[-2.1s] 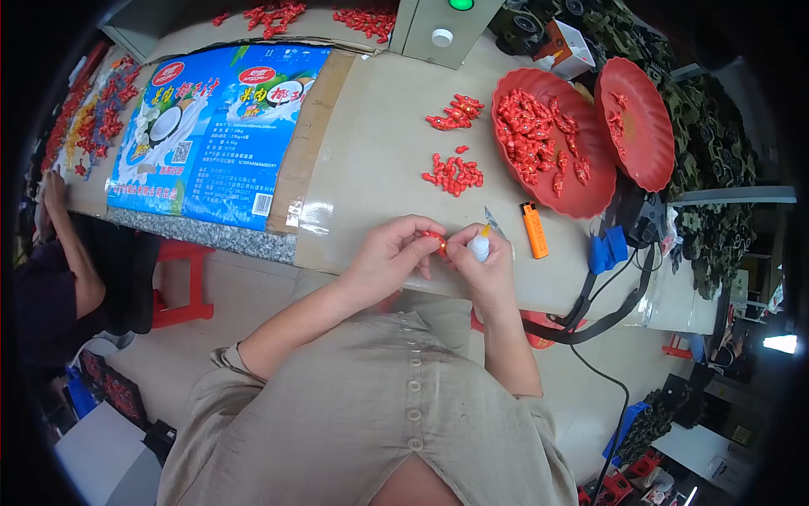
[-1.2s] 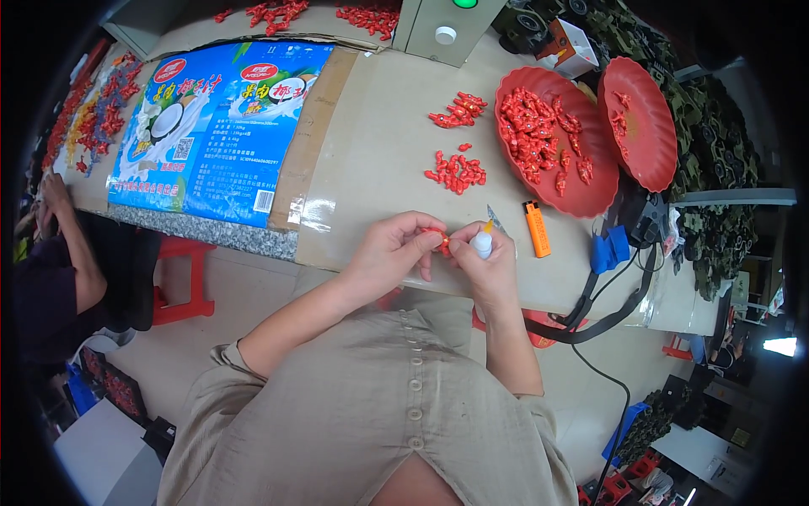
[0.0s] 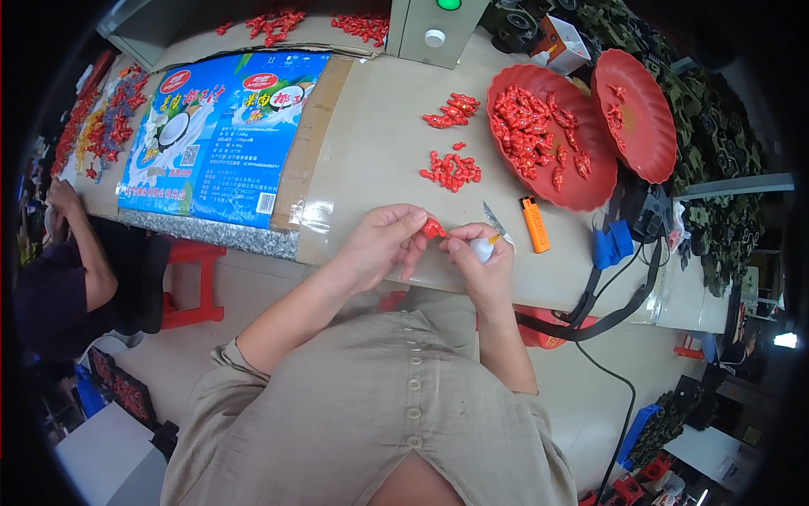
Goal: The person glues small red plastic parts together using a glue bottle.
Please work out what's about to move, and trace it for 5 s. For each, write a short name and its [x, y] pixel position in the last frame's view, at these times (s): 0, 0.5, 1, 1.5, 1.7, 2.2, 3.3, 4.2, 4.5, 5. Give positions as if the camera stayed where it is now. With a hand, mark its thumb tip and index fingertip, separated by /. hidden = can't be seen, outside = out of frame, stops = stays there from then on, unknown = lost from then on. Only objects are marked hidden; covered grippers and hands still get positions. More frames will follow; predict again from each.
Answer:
white glue bottle with yellow nozzle: [482, 249] [482, 251] [484, 252] [480, 253] [491, 252] [495, 255] [496, 261] [486, 232] [488, 227] [496, 215]
red plastic toy figure: [432, 229] [434, 232] [437, 238] [437, 236] [434, 220] [439, 117] stops
red plastic toy figure: hidden hidden hidden hidden hidden hidden [280, 34] [413, 215] [423, 210] [419, 202]
left hand: [423, 214]/[433, 231] [426, 240]/[436, 223] [429, 230]/[442, 227] [431, 234]/[443, 226] [433, 225]/[441, 216] [435, 132]/[439, 119] [283, 36]/[278, 33] [414, 225]/[415, 198] [416, 219]/[422, 199] [422, 213]/[427, 192]
right hand: [453, 243]/[453, 237] [451, 245]/[455, 236] [455, 245]/[455, 232] [451, 245]/[451, 239] [462, 241]/[464, 227] [467, 247]/[469, 235] [469, 252]/[473, 243] [497, 234]/[493, 214] [492, 237]/[493, 213] [502, 220]/[505, 205]

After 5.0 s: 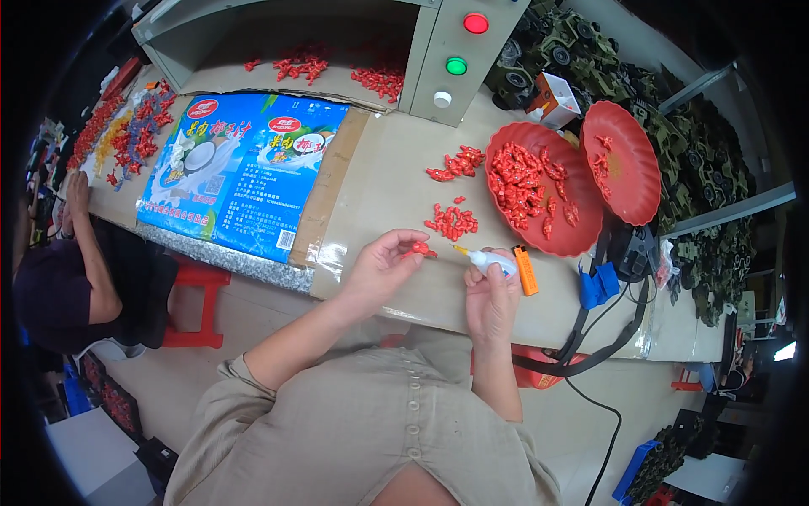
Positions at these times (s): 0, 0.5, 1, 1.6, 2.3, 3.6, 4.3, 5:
white glue bottle with yellow nozzle: [490, 262] [479, 276] [476, 278] [476, 278] [477, 278] [475, 278] [476, 277] [481, 269]
left hand: [425, 259]/[430, 241] [421, 264]/[424, 243] [421, 266]/[424, 247] [422, 265]/[424, 247] [420, 264]/[423, 246] [421, 265]/[423, 247] [420, 262]/[422, 246] [410, 246]/[423, 243]
right hand: [496, 267]/[499, 253] [477, 282]/[487, 271] [473, 284]/[483, 273] unknown

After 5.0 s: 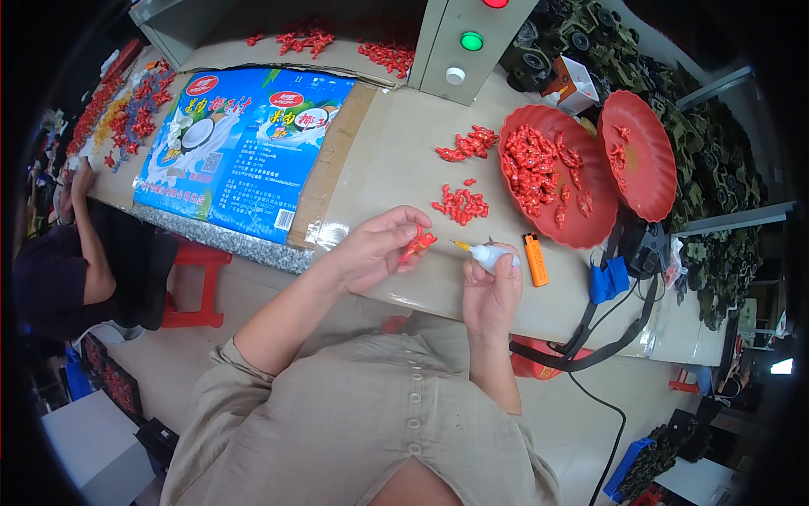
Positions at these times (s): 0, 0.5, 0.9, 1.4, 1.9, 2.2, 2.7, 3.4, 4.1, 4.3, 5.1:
white glue bottle with yellow nozzle: [490, 257] [483, 273] [481, 275] [482, 275] [489, 271] [483, 270] [483, 271] [495, 263] [472, 224] [457, 220] [491, 292]
red plastic toy figure: [418, 243] [411, 259] [411, 263] [411, 263] [419, 251] [421, 251] [422, 250] [418, 247] [402, 241] [402, 246] [432, 268]
small red plastic limb piece: hidden hidden hidden hidden hidden hidden hidden hidden hidden [441, 207] [452, 274]
left hand: [416, 229]/[431, 226] [420, 251]/[429, 259] [419, 258]/[428, 265] [418, 258]/[427, 265] [424, 238]/[431, 240] [423, 239]/[428, 235] [423, 239]/[428, 235] [418, 237]/[423, 235] [404, 249]/[408, 239] [408, 252]/[411, 246] [431, 271]/[439, 268]
right hand: [515, 258]/[500, 251] [489, 276]/[491, 266] [479, 280]/[488, 267] [479, 277]/[487, 268] [503, 270]/[498, 264] [493, 268]/[491, 263] [489, 270]/[489, 265] [511, 267]/[505, 258] [459, 225]/[462, 216] [452, 218]/[452, 209] [459, 279]/[457, 278]

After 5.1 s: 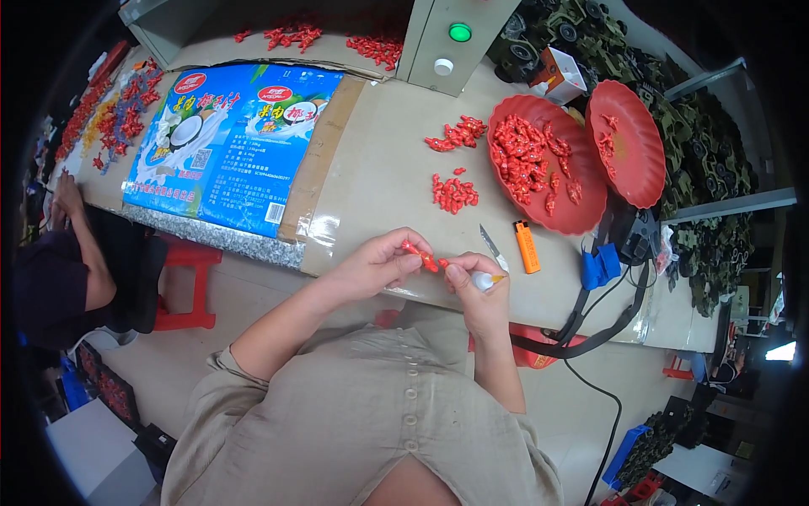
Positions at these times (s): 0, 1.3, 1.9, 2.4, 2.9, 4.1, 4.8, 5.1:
white glue bottle with yellow nozzle: [483, 280] [469, 276] [470, 279] stops
small red plastic limb piece: [444, 263] [431, 266] stops
right hand: [451, 268]/[449, 267] [437, 264]/[438, 262] [438, 268]/[438, 260] stops

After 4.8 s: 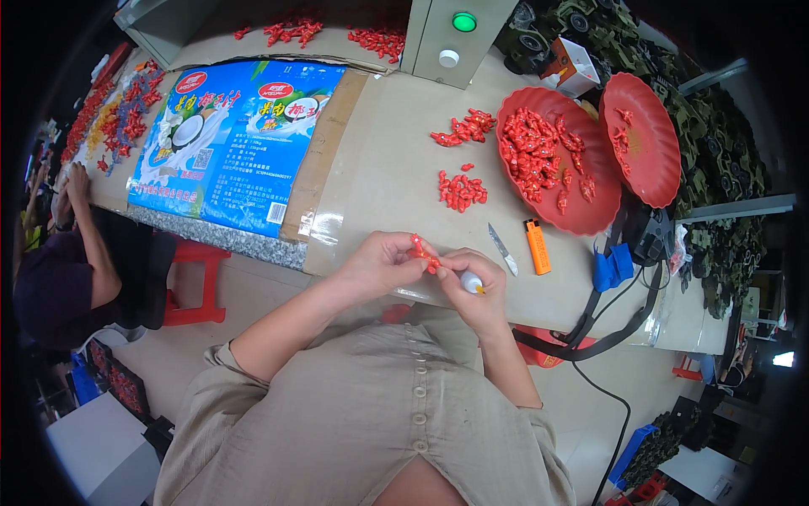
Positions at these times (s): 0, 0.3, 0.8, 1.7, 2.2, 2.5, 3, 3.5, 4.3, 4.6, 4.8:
white glue bottle with yellow nozzle: [471, 282] [473, 281] [470, 286] [469, 293] [469, 293] [467, 296] [470, 295] [473, 284] [477, 249] stops

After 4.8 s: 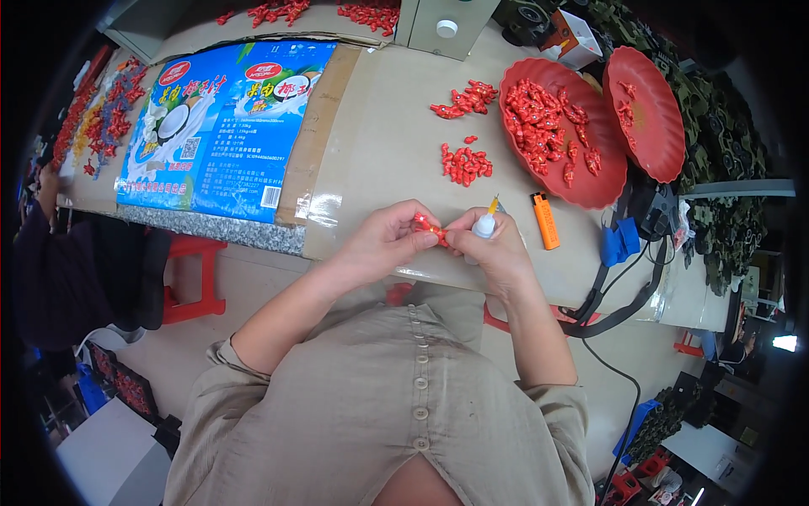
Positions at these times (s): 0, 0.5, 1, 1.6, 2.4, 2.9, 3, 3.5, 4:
white glue bottle with yellow nozzle: [484, 225] [483, 226] [493, 237] [496, 242] [501, 254] [487, 237] [488, 234] [484, 231] [515, 217]
red plastic toy figure: [429, 228] [429, 234] [436, 226] [415, 160] [418, 118] stops
small red plastic limb piece: [442, 240] [442, 240] [445, 235] [427, 169] hidden hidden hidden hidden hidden
red plastic toy figure: hidden hidden hidden hidden [299, 13] [376, 91] [398, 145] [454, 233] [418, 203]
left hand: [438, 238]/[443, 234] [433, 244]/[438, 234] [432, 228]/[437, 231] [415, 165]/[418, 168] [306, 18]/[290, 18] [369, 98]/[367, 101] [394, 151]/[393, 152] [447, 246]/[462, 220] [434, 222]/[428, 192]
right hand: [452, 238]/[454, 236] [452, 238]/[453, 238] [456, 235]/[456, 229] [461, 234]/[461, 231] [467, 250]/[471, 244] [487, 241]/[494, 219] [491, 237]/[493, 218] [501, 237]/[486, 210] [528, 223]/[521, 204]

